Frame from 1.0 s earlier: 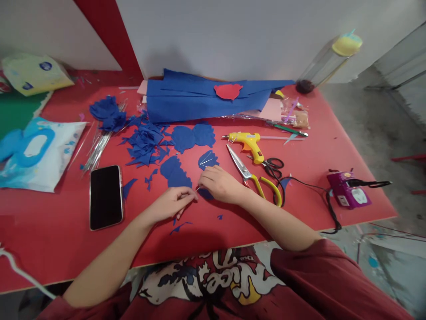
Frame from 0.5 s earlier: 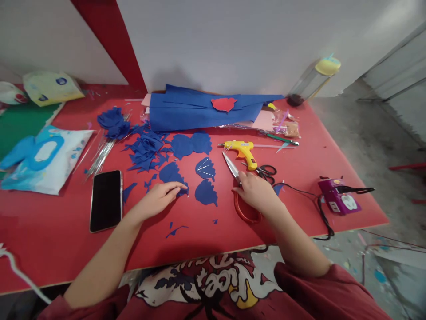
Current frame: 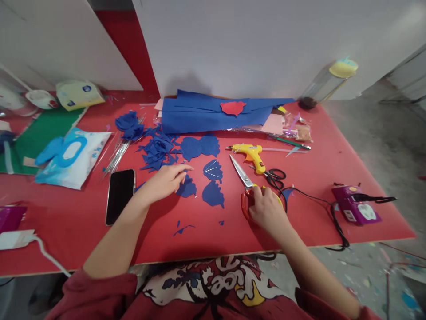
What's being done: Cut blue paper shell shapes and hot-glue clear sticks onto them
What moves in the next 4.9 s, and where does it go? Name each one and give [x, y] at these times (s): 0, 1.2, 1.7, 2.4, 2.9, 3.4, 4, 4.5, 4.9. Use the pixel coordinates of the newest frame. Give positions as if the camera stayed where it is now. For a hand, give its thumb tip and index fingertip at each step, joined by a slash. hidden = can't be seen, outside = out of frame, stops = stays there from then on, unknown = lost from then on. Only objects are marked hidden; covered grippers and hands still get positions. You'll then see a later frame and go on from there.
large scissors with red and yellow handles: [253, 188] [230, 183] [223, 186] [223, 187] [221, 182] [220, 180] [218, 174] [235, 175] [245, 181]
thin clear stick: hidden [188, 148] [197, 154] [200, 161] [202, 156] [194, 162] hidden hidden hidden
left hand: [184, 174]/[192, 171] [178, 158]/[186, 159] [186, 164]/[196, 166] [191, 167]/[199, 172] [189, 167]/[196, 172] [187, 171]/[192, 176] [187, 171]/[190, 178] [193, 178]/[191, 185] [200, 190]/[202, 196]
right hand: [258, 203]/[254, 194] [235, 188]/[230, 196] [232, 198]/[223, 197] [217, 196]/[231, 201] [224, 191]/[233, 198] [221, 187]/[233, 196] [218, 179]/[228, 187] [235, 179]/[244, 184] [244, 189]/[256, 189]

